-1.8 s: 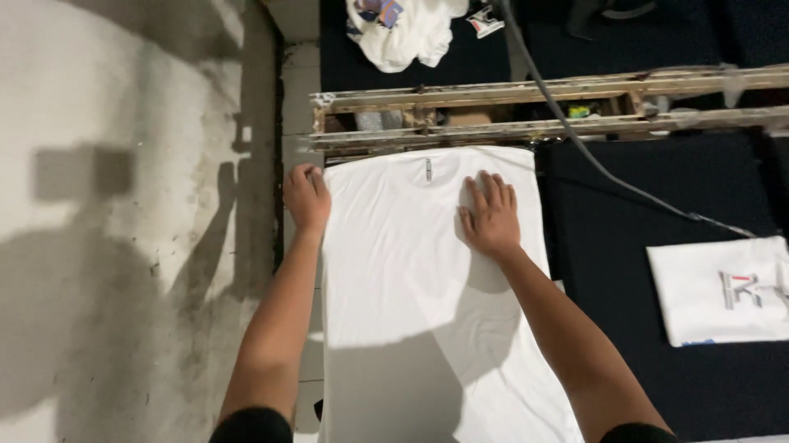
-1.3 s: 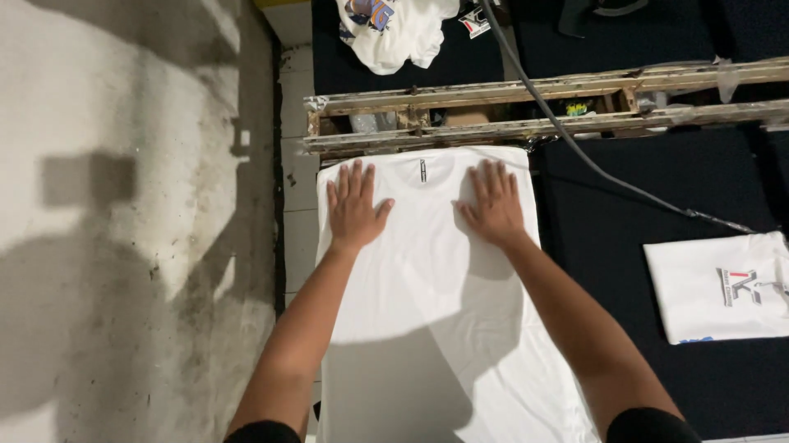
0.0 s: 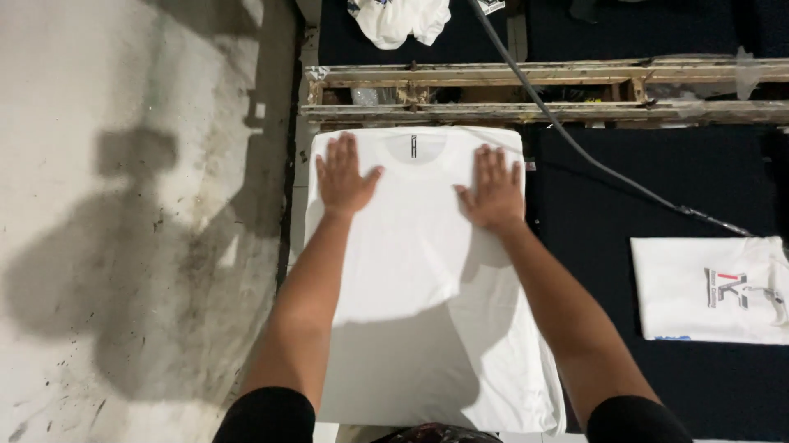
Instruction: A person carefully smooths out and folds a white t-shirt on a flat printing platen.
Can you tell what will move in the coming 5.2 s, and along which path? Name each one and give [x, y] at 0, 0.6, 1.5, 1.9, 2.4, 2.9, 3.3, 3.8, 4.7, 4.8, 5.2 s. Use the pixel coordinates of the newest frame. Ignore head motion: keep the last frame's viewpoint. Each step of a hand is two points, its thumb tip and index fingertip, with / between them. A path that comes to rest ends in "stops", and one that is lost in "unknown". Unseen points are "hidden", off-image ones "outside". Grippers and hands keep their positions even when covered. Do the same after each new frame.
white t-shirt with black neck label: [422, 277] [422, 277] [422, 277] [421, 273] [422, 278] [423, 274] [422, 265] [421, 275] [424, 255] [425, 255] [416, 277]
left hand: [382, 171]/[352, 137] [358, 270]/[325, 235] [333, 423]/[310, 386] [292, 394]/[298, 401] [284, 410]/[291, 408] [283, 413]/[292, 407] [282, 415]/[295, 403] outside [304, 421]/[311, 419] [302, 427]/[311, 423] [323, 436]/[305, 415]
right hand: [454, 185]/[477, 151] [476, 278]/[496, 241] [507, 410]/[535, 386] [542, 418]/[533, 409] [543, 421]/[540, 418] [554, 424]/[551, 424] [549, 442]/[563, 441] [407, 420]/[407, 396] [387, 417]/[396, 374] [387, 417]/[396, 372] [380, 422]/[395, 370]

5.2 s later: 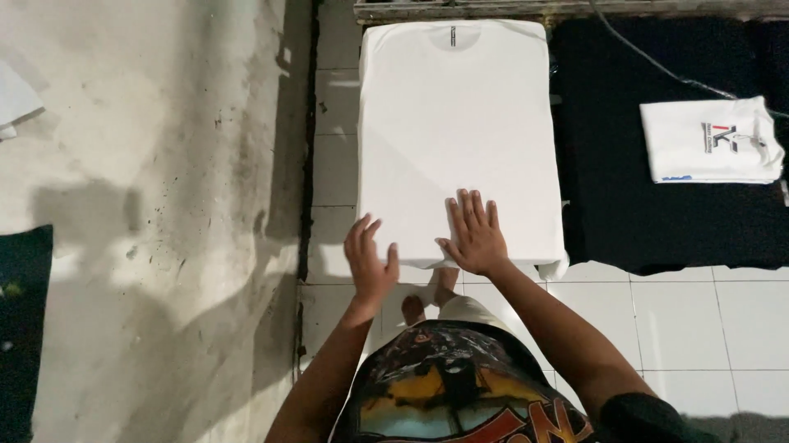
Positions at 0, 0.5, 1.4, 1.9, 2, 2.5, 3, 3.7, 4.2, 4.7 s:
left hand: [394, 242]/[380, 220] [402, 221]/[367, 193] [431, 143]/[410, 109] [396, 79]/[374, 53] [422, 71]/[413, 41] [442, 26]/[441, 25] [444, 16]/[440, 16] [464, 39]/[455, 15] [458, 39]/[445, 13] [422, 44]/[395, 21]
right hand: [438, 241]/[449, 200] [524, 220]/[555, 188] [484, 146]/[502, 109] [512, 86]/[534, 55] [484, 84]/[500, 48] [455, 63]/[467, 36] [458, 60]/[466, 35] [456, 57]/[465, 22] [452, 54]/[460, 17] [449, 50]/[461, 16]

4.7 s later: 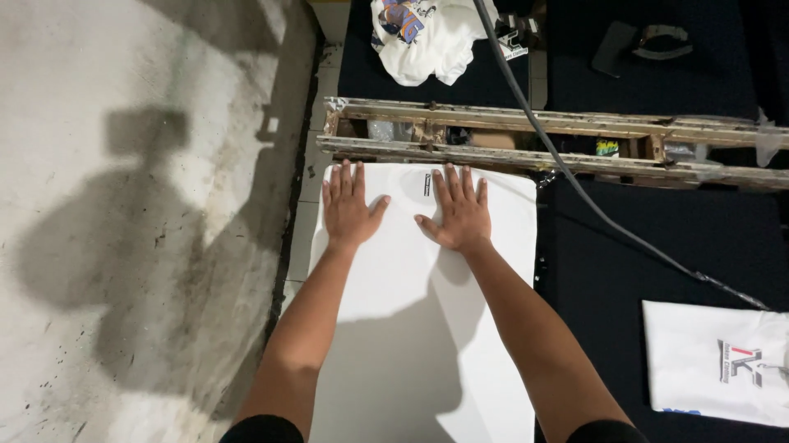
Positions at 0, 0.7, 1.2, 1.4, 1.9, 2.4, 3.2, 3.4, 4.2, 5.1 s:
left hand: [388, 198]/[360, 166] [423, 211]/[401, 175] [390, 203]/[356, 173] [384, 201]/[349, 173] [385, 213]/[354, 181] [377, 215]/[353, 181] [404, 298]/[396, 260] [344, 294]/[317, 258] [326, 378]/[300, 346] outside/[386, 417]
right hand: [415, 218]/[435, 173] [445, 222]/[485, 178] [485, 217]/[516, 187] [490, 207]/[522, 176] [472, 218]/[506, 189] [483, 221]/[516, 190] [418, 292]/[438, 254] [499, 308]/[531, 288] [481, 390]/[495, 378] outside/[427, 401]

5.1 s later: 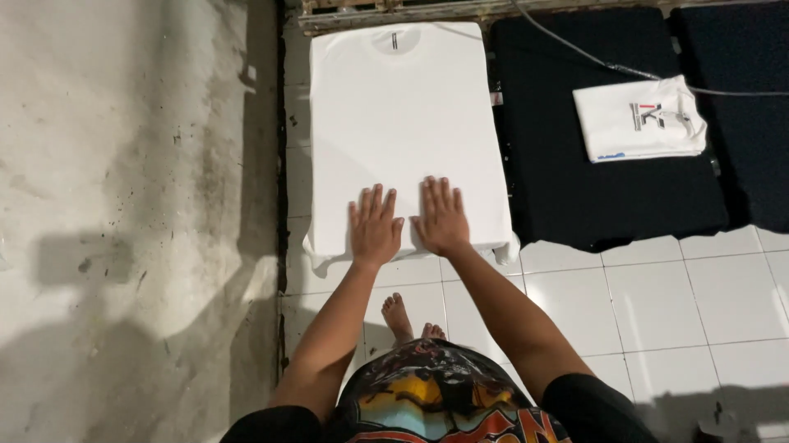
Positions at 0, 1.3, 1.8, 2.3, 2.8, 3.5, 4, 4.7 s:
left hand: [402, 219]/[394, 191] [311, 208]/[305, 178] [360, 134]/[368, 107] [350, 62]/[349, 27] [338, 68]/[338, 31] [333, 66]/[333, 29] [331, 69]/[331, 27] [316, 152]/[328, 149]
right hand: [411, 219]/[424, 184] [371, 225]/[404, 203] [325, 200]/[372, 180] [331, 186]/[375, 161] [395, 230]/[426, 249] [439, 264]/[460, 298] [334, 192]/[369, 200] [313, 205]/[314, 203]

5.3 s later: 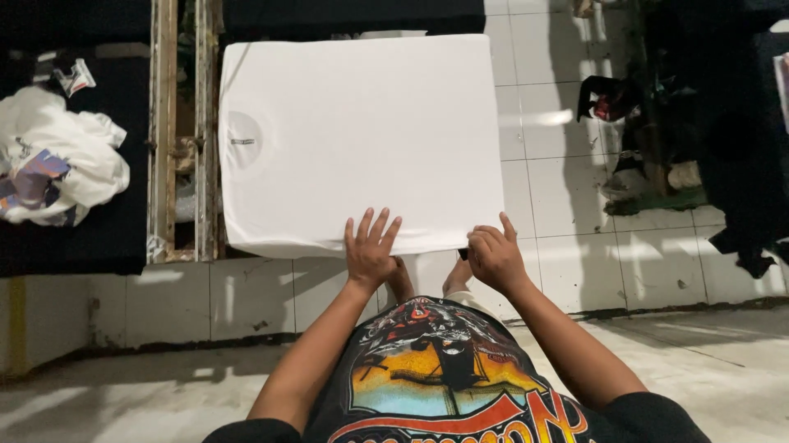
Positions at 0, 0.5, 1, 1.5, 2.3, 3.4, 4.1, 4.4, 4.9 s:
white t-shirt with black neck label: [361, 148] [364, 148] [363, 146] [367, 140] [366, 127] [364, 123] [365, 119] stops
left hand: [379, 245]/[401, 219] [323, 248]/[337, 237] [274, 251]/[285, 239] [250, 227]/[263, 214] [246, 123]/[252, 117] [251, 105]/[255, 102] [246, 197]/[226, 176] [251, 198]/[237, 179] [237, 190]/[230, 183]
right hand: [469, 243]/[471, 246] [504, 236]/[497, 232] [532, 229]/[526, 230] [536, 212]/[529, 213] [529, 132]/[519, 122] [543, 121]/[536, 98] [352, 131]/[338, 101] [277, 118]/[265, 78] [276, 88]/[279, 62]

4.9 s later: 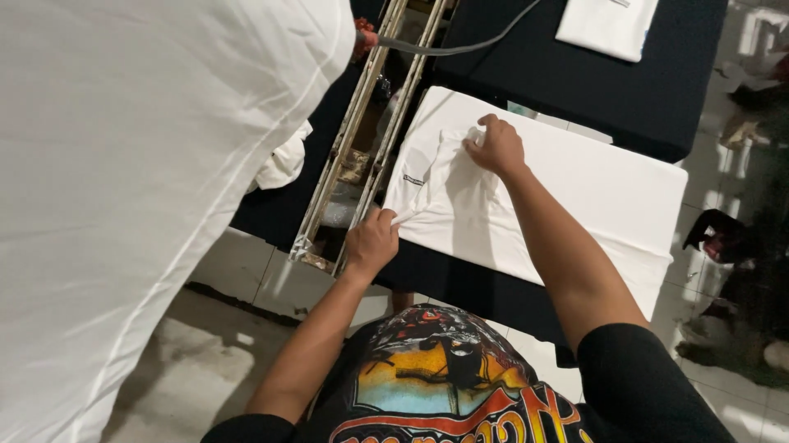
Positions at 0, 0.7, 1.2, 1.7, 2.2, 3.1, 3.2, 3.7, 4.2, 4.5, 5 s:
left hand: [397, 228]/[392, 219] [388, 219]/[383, 217] [389, 213]/[384, 206] [388, 205]/[384, 201] [389, 202]/[380, 197] [378, 199]/[383, 194] [378, 198]/[384, 193] [454, 196]/[455, 181] [474, 216]/[468, 174] [478, 217]/[470, 174] [480, 217]/[471, 174]
right hand: [468, 146]/[482, 124] [475, 126]/[473, 106] [491, 135]/[458, 111] [493, 123]/[460, 99] [485, 108]/[451, 89] [479, 101]/[449, 88] [478, 105]/[450, 87] [589, 200]/[591, 188] [652, 259]/[656, 256] [669, 248]/[672, 249] [678, 239]/[683, 245]

